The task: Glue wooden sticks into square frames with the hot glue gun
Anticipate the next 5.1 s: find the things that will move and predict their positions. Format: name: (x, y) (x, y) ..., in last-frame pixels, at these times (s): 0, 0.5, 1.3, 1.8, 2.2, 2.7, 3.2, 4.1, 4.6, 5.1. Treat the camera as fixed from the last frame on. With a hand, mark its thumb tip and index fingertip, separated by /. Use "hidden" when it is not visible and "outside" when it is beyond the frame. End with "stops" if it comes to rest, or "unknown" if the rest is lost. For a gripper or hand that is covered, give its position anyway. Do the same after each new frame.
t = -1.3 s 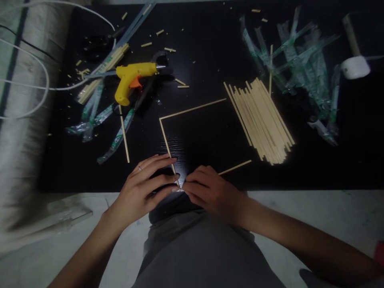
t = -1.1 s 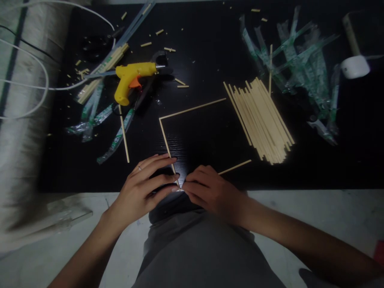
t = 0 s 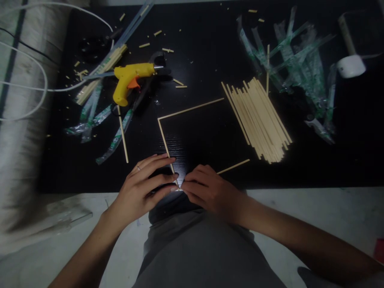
yellow hot glue gun: (132, 76) (132, 76) (132, 76) (132, 76) (130, 71) (126, 67) (133, 68) (149, 72) (157, 80) (154, 80)
thin wooden stick: (235, 114) (235, 114) (235, 114) (235, 114) (241, 112) (243, 113) (241, 114) (258, 145) (235, 129) (234, 130)
left hand: (174, 187)/(178, 179) (173, 188)/(177, 179) (169, 183)/(175, 175) (130, 133)/(132, 131) (123, 93)/(115, 94) (123, 83)/(112, 94) unknown
right hand: (186, 188)/(182, 191) (186, 189)/(182, 191) (186, 191)/(182, 190) (243, 124)/(241, 123) (251, 123)/(250, 127) (251, 122)/(252, 127) (255, 119)/(253, 122) (262, 104)/(250, 107) (228, 109)/(228, 84) (224, 116)/(221, 96)

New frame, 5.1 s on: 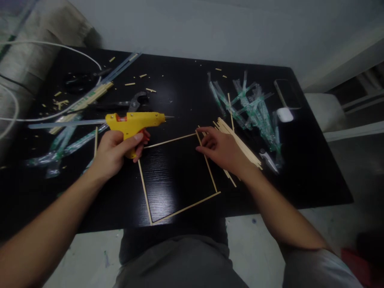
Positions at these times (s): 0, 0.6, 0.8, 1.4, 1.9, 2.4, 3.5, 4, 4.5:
yellow hot glue gun: (134, 123) (127, 120) (126, 119) (127, 120) (150, 130) (175, 129) (175, 128) (173, 130) (159, 122)
left hand: (144, 135)/(147, 140) (139, 132)/(143, 137) (137, 130)/(142, 136) (138, 131)/(143, 136) (157, 135)/(151, 147) (180, 136)/(167, 145) (180, 136)/(164, 148) (177, 137)/(165, 147) unknown
right hand: (198, 149)/(195, 133) (200, 151)/(196, 138) (203, 152)/(197, 140) (201, 151)/(197, 142) (202, 148)/(197, 142) stops

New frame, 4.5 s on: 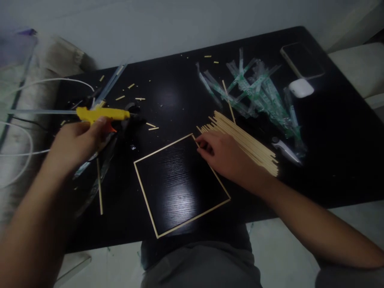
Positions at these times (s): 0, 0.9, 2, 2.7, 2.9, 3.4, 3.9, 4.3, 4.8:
yellow hot glue gun: (143, 131) (113, 123) stops

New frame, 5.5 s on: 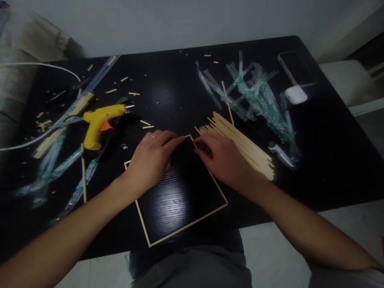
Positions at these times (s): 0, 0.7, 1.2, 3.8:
left hand: (174, 148)/(186, 139) (120, 172)/(128, 162) (122, 175)/(129, 165) unknown
right hand: (199, 149)/(194, 147) (199, 150)/(194, 148) (199, 150)/(194, 147) (234, 210)/(224, 202)

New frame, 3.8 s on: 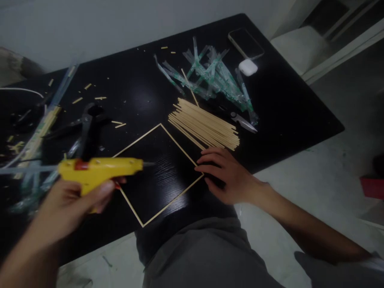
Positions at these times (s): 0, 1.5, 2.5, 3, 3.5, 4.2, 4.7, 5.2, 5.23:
yellow hot glue gun: hidden (170, 176) (88, 139) (41, 118) (51, 120) (63, 123) stops
right hand: (207, 178)/(194, 172) (206, 176)/(194, 161) (207, 176)/(193, 165) (203, 177)/(191, 164) (204, 177)/(191, 164) (205, 176)/(194, 166) (205, 176)/(192, 167) stops

